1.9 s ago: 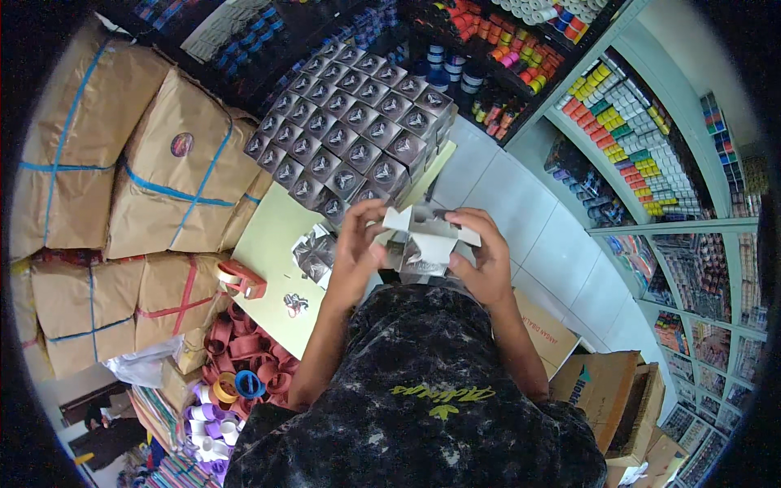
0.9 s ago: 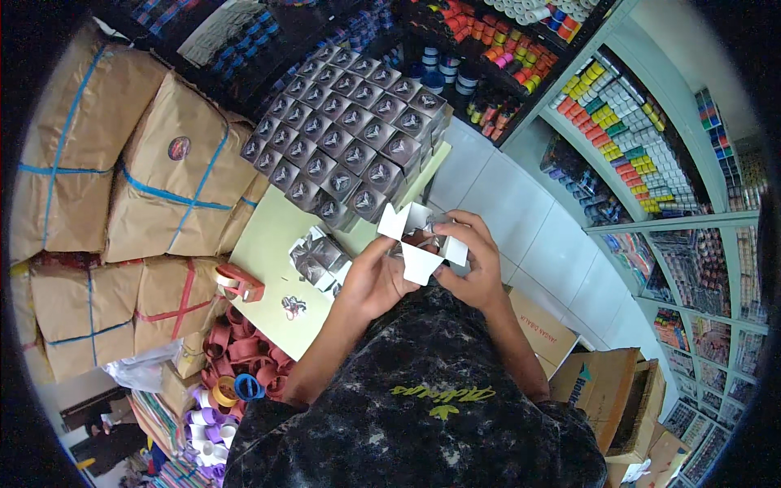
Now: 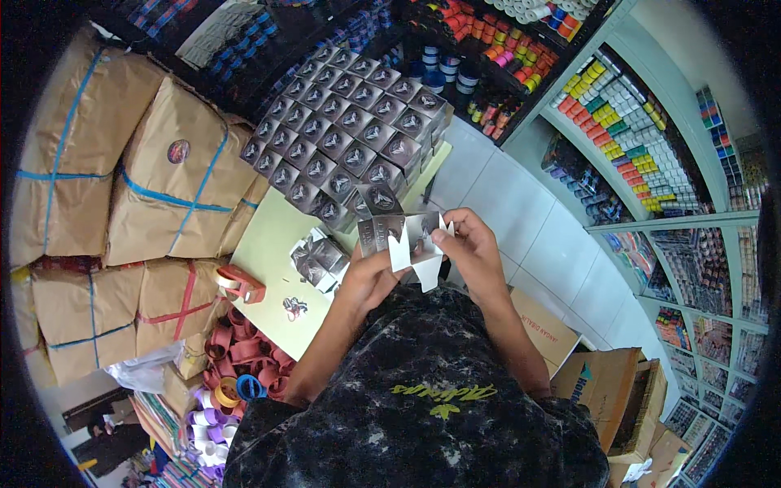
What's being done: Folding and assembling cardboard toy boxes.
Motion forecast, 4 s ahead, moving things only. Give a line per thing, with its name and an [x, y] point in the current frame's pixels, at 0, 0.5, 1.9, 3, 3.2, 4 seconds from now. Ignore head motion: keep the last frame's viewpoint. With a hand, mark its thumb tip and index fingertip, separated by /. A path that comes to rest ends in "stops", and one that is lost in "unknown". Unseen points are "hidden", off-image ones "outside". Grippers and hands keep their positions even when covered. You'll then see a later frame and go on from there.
right hand: [435, 233]/[442, 224] [438, 236]/[448, 219] [436, 256]/[434, 234] [439, 248]/[446, 232] [436, 249]/[446, 224] [433, 254]/[445, 228]

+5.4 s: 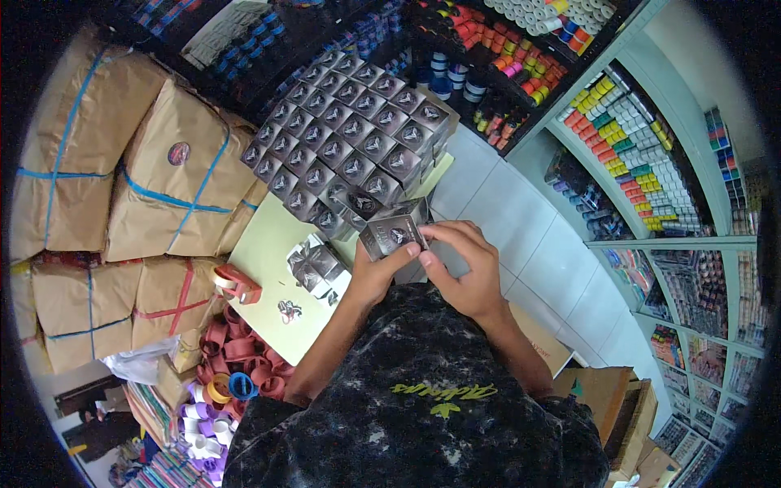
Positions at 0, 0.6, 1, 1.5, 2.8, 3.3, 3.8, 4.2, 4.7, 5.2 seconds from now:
silver printed cardboard toy box: [393, 233] [394, 212] [397, 199] [387, 206] [354, 239] [362, 253] [361, 257] [364, 258] [372, 256] [384, 249]
left hand: [412, 247]/[409, 224] [415, 224]/[408, 205] [419, 216]/[413, 200] [407, 221]/[400, 196] [341, 253]/[369, 225] [363, 269]/[371, 239] [357, 272]/[368, 244] [361, 278]/[370, 251] [370, 279]/[380, 249] [393, 274]/[395, 242]
right hand: [426, 255]/[427, 227] [440, 213]/[439, 198] [439, 202]/[438, 190] [428, 210]/[437, 190] [404, 288]/[391, 259] [396, 267]/[401, 248] [399, 271]/[394, 258] [397, 271]/[408, 245] [399, 267]/[409, 230] [400, 261]/[411, 216]

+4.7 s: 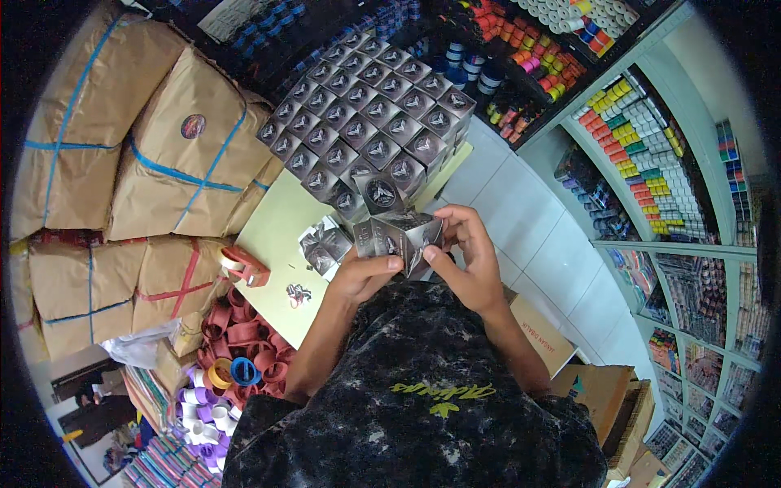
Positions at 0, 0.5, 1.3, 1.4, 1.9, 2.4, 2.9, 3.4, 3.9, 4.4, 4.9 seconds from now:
silver printed cardboard toy box: [398, 239] [410, 233] [441, 236] [442, 239] [431, 245] [426, 240] [431, 242] [420, 250] [417, 236] [410, 239] [413, 247]
left hand: [395, 263]/[405, 233] [419, 259]/[420, 226] [400, 237]/[402, 225] [406, 244]/[405, 221] [414, 246]/[416, 218] [414, 243]/[416, 212] [423, 252]/[422, 220] [413, 244]/[425, 228] [413, 234]/[412, 209] [416, 232]/[413, 211] [413, 236]/[414, 218]
right hand: [427, 251]/[438, 214] [427, 245]/[440, 200] [480, 223]/[452, 205] [478, 225]/[448, 208] [459, 230]/[435, 209] [465, 228]/[439, 205] [438, 236]/[439, 210] [443, 250]/[433, 237] [459, 237]/[451, 217] [434, 249]/[441, 223] [440, 250]/[443, 218]

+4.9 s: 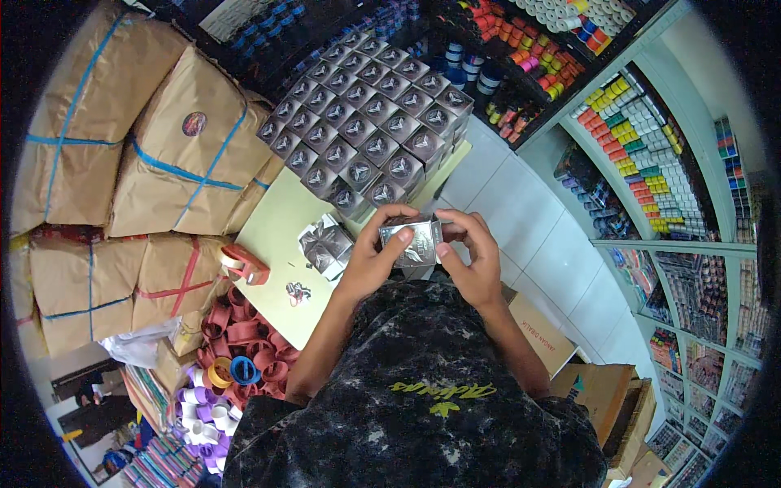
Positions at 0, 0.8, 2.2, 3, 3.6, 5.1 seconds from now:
silver printed cardboard toy box: [411, 242] [414, 252] [421, 228] [439, 201] [441, 205] [438, 209]
left hand: [411, 231]/[412, 214] [417, 241]/[420, 225] [416, 212]/[423, 206] [435, 184]/[440, 181] [439, 187]/[443, 181] [415, 198]/[421, 182]
right hand: [438, 245]/[441, 213] [440, 251]/[443, 220] [443, 233]/[452, 211] [465, 204]/[471, 190] [467, 211]/[468, 183] [431, 247]/[461, 180]

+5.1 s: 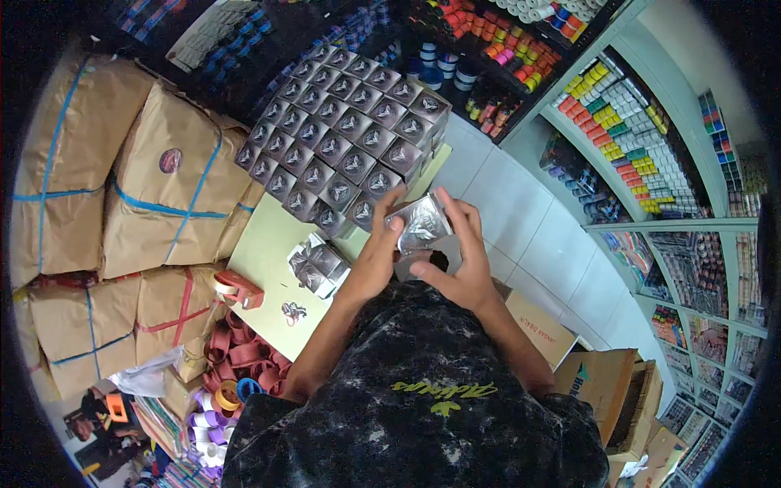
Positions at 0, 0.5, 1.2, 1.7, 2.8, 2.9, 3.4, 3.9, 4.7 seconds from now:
silver printed cardboard toy box: [420, 224] [436, 231] [428, 251] [428, 256] [432, 258] [431, 259] [431, 258] [425, 267] [423, 268]
left hand: [396, 215]/[402, 196] [421, 247]/[415, 203] [423, 290]/[417, 218] [423, 300]/[420, 218] [427, 295]/[420, 228] [426, 296]/[420, 229] [423, 293]/[417, 226] [401, 238]/[408, 243] [398, 242]/[407, 240]
right hand: [416, 264]/[441, 194] [429, 266]/[449, 208] [433, 285]/[437, 223] [434, 291]/[443, 221] [437, 292]/[446, 225] [437, 293]/[446, 225] [436, 295]/[444, 227] [431, 303]/[435, 234] [429, 302]/[433, 233]

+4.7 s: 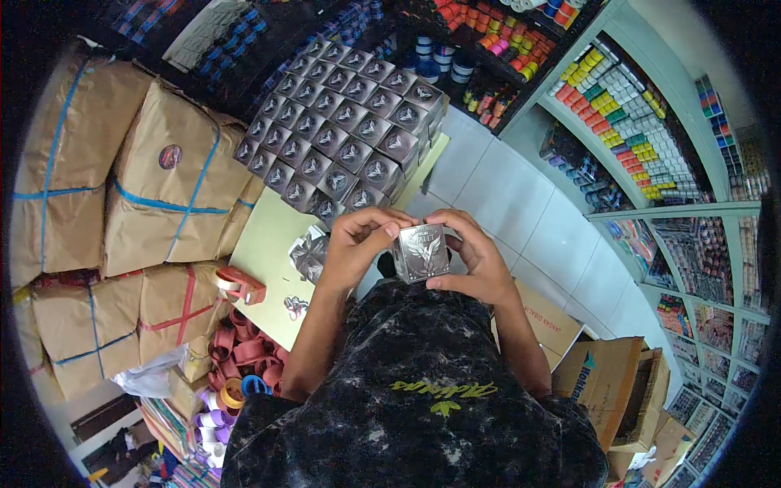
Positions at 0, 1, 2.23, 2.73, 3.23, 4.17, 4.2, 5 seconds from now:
silver printed cardboard toy box: [421, 253] [411, 225] [330, 233] [325, 222] [328, 212] stops
flat silver printed box blank: [310, 254] [310, 254] [310, 254] [310, 254] [310, 254] [310, 254] [310, 254] [326, 259]
left hand: [396, 227]/[405, 225] [391, 214]/[403, 203] [343, 264]/[309, 231] [337, 243]/[307, 226] [337, 233]/[305, 217] [324, 235]/[310, 222] [322, 236]/[309, 223] [325, 275]/[312, 279]
right hand: [429, 288]/[430, 217] [411, 252]/[425, 189] [375, 251]/[369, 234] [355, 255]/[351, 226] [351, 244]/[352, 216] [353, 245]/[351, 221] [353, 245]/[351, 222] [350, 265]/[348, 249]

